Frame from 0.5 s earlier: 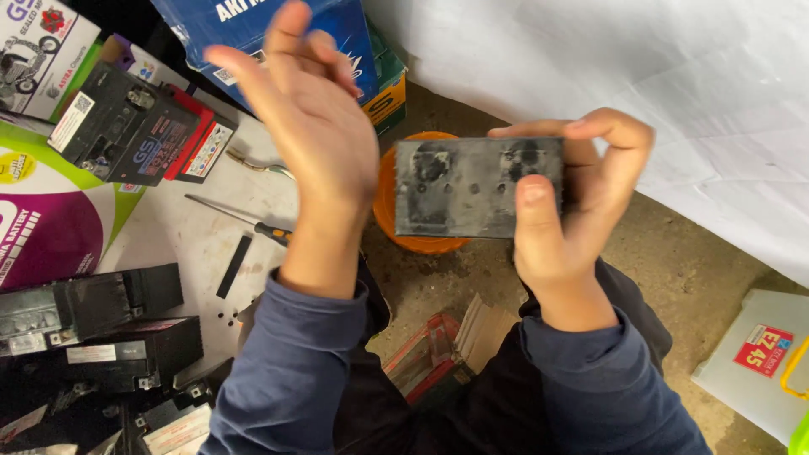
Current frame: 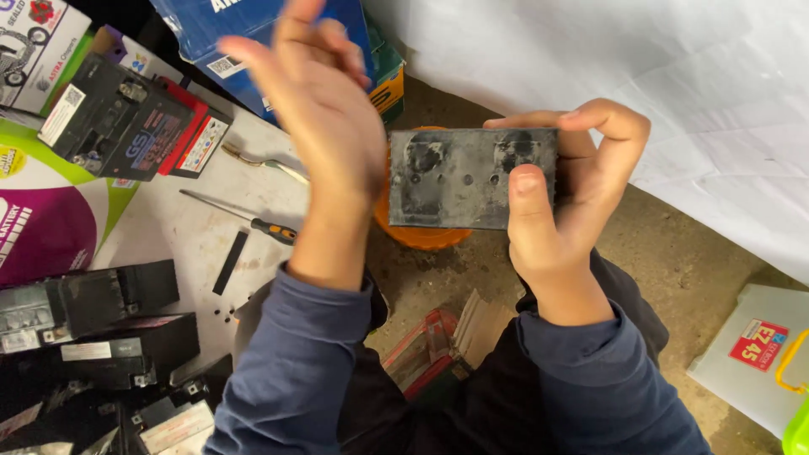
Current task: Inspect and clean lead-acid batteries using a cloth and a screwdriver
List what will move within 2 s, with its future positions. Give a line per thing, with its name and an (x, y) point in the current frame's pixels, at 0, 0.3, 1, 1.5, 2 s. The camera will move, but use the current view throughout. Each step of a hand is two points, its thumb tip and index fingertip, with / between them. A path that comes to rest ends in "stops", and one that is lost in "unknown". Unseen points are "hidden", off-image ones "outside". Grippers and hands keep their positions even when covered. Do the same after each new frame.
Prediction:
worn black lead-acid battery: (471, 178) (457, 194) (474, 181) (493, 174) (479, 174)
left hand: (218, 69)/(319, 1) (251, 78)/(330, 12) (150, 69)/outside (123, 81)/(217, 5) (121, 78)/(224, 11)
right hand: (514, 166)/(571, 126) (497, 179)/(550, 138) (519, 166)/(573, 126) (552, 160)/(597, 123) (532, 164)/(581, 122)

